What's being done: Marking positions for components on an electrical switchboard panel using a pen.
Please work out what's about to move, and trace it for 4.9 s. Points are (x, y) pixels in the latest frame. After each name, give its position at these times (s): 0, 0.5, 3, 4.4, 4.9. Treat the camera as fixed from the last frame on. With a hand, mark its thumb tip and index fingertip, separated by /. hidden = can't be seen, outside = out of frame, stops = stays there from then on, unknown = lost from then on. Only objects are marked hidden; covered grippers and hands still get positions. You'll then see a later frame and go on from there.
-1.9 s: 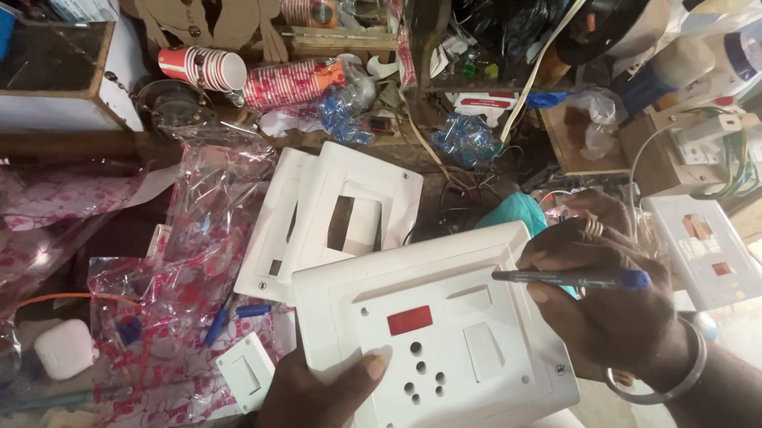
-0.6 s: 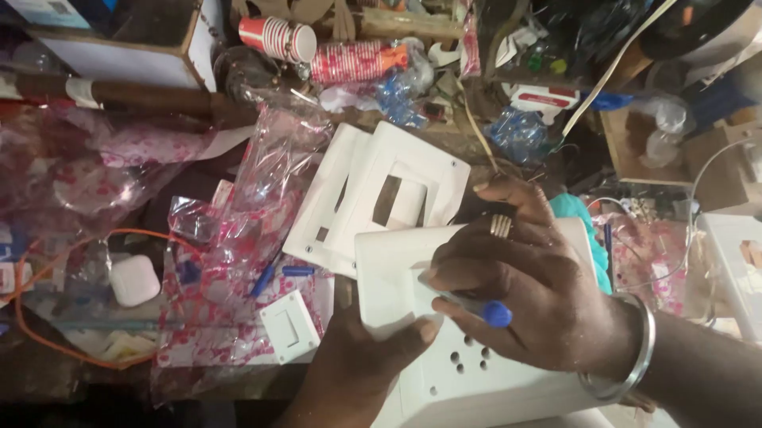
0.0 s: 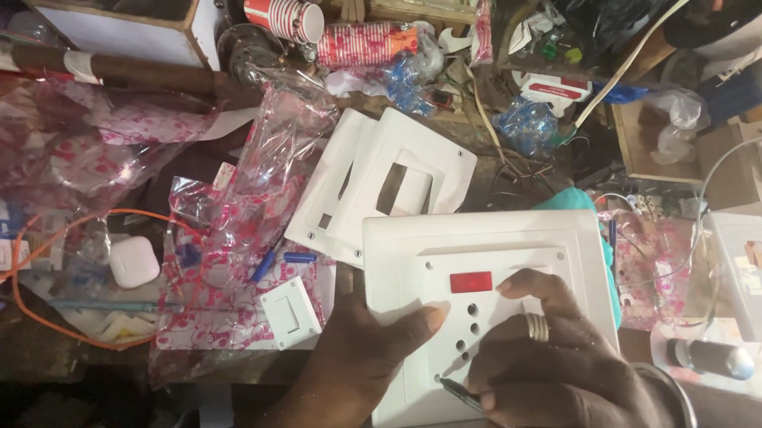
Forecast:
black marker pen with blue end: (467, 397) (444, 391) hidden hidden hidden
white socket and switch module with red indicator: (494, 311) (494, 315) (668, 228) (721, 278) (721, 278)
white switchboard panel with cutout: (491, 316) (489, 320) (363, 328) outside outside
left hand: (438, 313)/(396, 244) (435, 317)/(405, 244) (289, 383)/(272, 367) (381, 303)/(395, 287) (433, 232)/(396, 207)
right hand: (485, 407)/(501, 399) outside/(457, 412) (647, 287)/(667, 251) outside unknown

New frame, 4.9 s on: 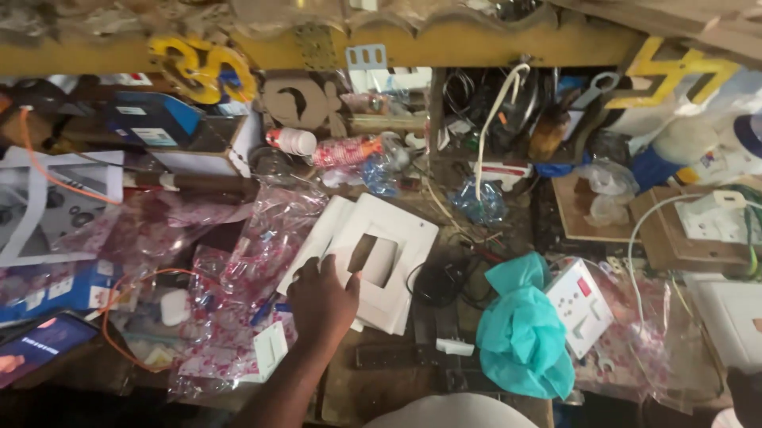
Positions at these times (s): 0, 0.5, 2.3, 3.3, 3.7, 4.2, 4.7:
black marker pen with blue end: hidden hidden hidden (432, 308) (414, 319) (489, 268) (491, 289)
white socket and switch module with red indicator: (579, 307) (579, 307) (580, 298) (405, 356) (394, 360) stops
white switchboard panel with cutout: outside (724, 321) hidden hidden hidden hidden hidden
white switchboard panel with cutout: (376, 259) (374, 252) (412, 358) (400, 373) (394, 371) (391, 358) (393, 354)
left hand: (359, 275)/(333, 258) (344, 257)/(318, 244) (359, 390)/(339, 328) (356, 368)/(364, 338) (349, 368)/(373, 354) (340, 383)/(339, 329) (342, 385)/(334, 330)

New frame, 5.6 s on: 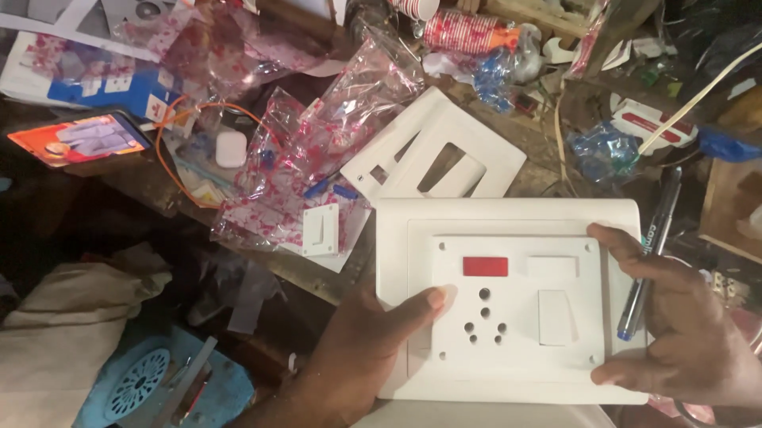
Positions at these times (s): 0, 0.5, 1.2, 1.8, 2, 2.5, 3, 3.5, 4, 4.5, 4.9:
black marker pen with blue end: (649, 256) (651, 257) (651, 250) (636, 251) stops
left hand: (441, 295)/(436, 239) (441, 297)/(429, 241) (446, 301)/(434, 224) (442, 303)/(432, 235) (441, 302)/(436, 245) (441, 302)/(431, 239) (444, 301)/(431, 240) (443, 302)/(431, 243) (438, 306)/(425, 241) (437, 306)/(423, 239) (439, 305)/(420, 235)
right hand: (608, 377)/(624, 264) (608, 380)/(625, 260) (607, 376)/(631, 257) (603, 372)/(611, 256) (603, 368)/(611, 255) (603, 371)/(615, 254) (608, 372)/(614, 252) (605, 371)/(612, 254) (606, 375)/(605, 250) stops

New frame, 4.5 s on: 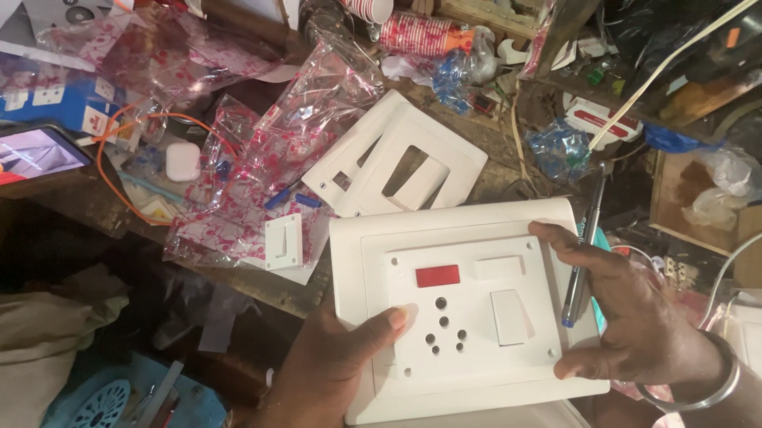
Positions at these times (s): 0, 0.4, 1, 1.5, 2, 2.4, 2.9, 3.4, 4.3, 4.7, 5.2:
black marker pen with blue end: (582, 247) (585, 243) (704, 266) (662, 320) (627, 330) (627, 325) (608, 286) (606, 238) (498, 373) (444, 386) (426, 403)
white socket and switch module with red indicator: (472, 307) (474, 305) (465, 307) (461, 304) (461, 304) (462, 302) (461, 304) (462, 304) (448, 302) stops
white switchboard panel with cutout: (467, 309) (468, 307) (459, 310) (454, 307) (455, 308) (456, 307) (454, 309) (455, 309) (441, 306) stops
left hand: (400, 316)/(386, 249) (402, 316)/(383, 244) (398, 315)/(391, 257) (395, 313)/(388, 269) (394, 314)/(391, 272) (394, 311)/(383, 288) (394, 317)/(387, 268) (396, 316)/(387, 280) (391, 311)/(390, 266) (389, 311)/(398, 272) (390, 309)/(397, 270)
right hand: (566, 369)/(560, 250) (568, 370)/(559, 246) (723, 295)/(708, 267) (675, 328)/(655, 305) (651, 341)/(628, 318) (642, 332)/(623, 301) (630, 298)/(613, 280) (589, 263)/(602, 240) (478, 385)/(466, 366) (425, 383)/(414, 356) (420, 406)/(397, 376)

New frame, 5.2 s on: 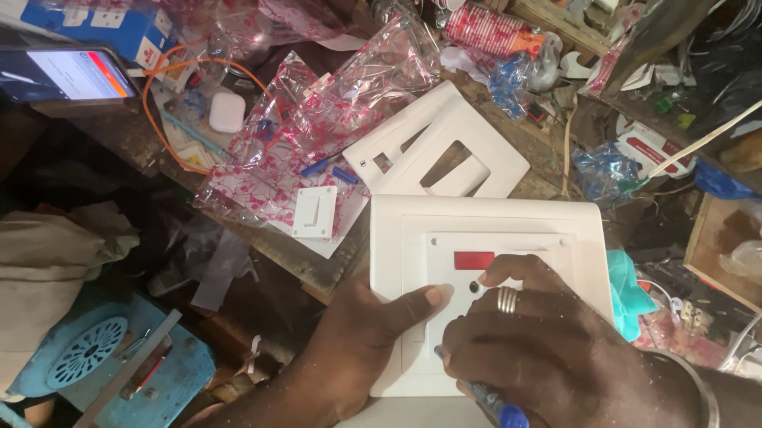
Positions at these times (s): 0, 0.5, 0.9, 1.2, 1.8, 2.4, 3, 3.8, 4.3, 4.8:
black marker pen with blue end: (481, 394) (499, 399) (553, 238) (510, 234) (475, 244) (693, 232) (668, 263) (660, 271) outside (731, 424)
white socket and switch module with red indicator: (498, 295) (496, 296) (503, 300) (506, 303) (509, 311) (501, 316) (484, 321) (486, 330) (485, 320) (493, 316)
white switchboard panel with cutout: (489, 297) (487, 299) (494, 304) (496, 306) (501, 313) (492, 317) (477, 319) (480, 327) (477, 319) (485, 315)
left hand: (441, 295)/(445, 258) (437, 298)/(441, 266) (438, 301)/(436, 246) (441, 301)/(431, 244) (441, 308)/(432, 241) (433, 312)/(427, 241) (416, 315)/(404, 251) (417, 324)/(408, 260) (417, 321)/(412, 276) (426, 315)/(411, 271)
right hand: (468, 396)/(460, 361) (478, 402)/(472, 374) (503, 269)/(515, 237) (480, 259)/(495, 231) (461, 263)/(475, 234) (644, 249)/(672, 208) (635, 272)/(653, 250) (631, 281)/(655, 256) (692, 407)/(726, 409) (675, 397)/(709, 388)

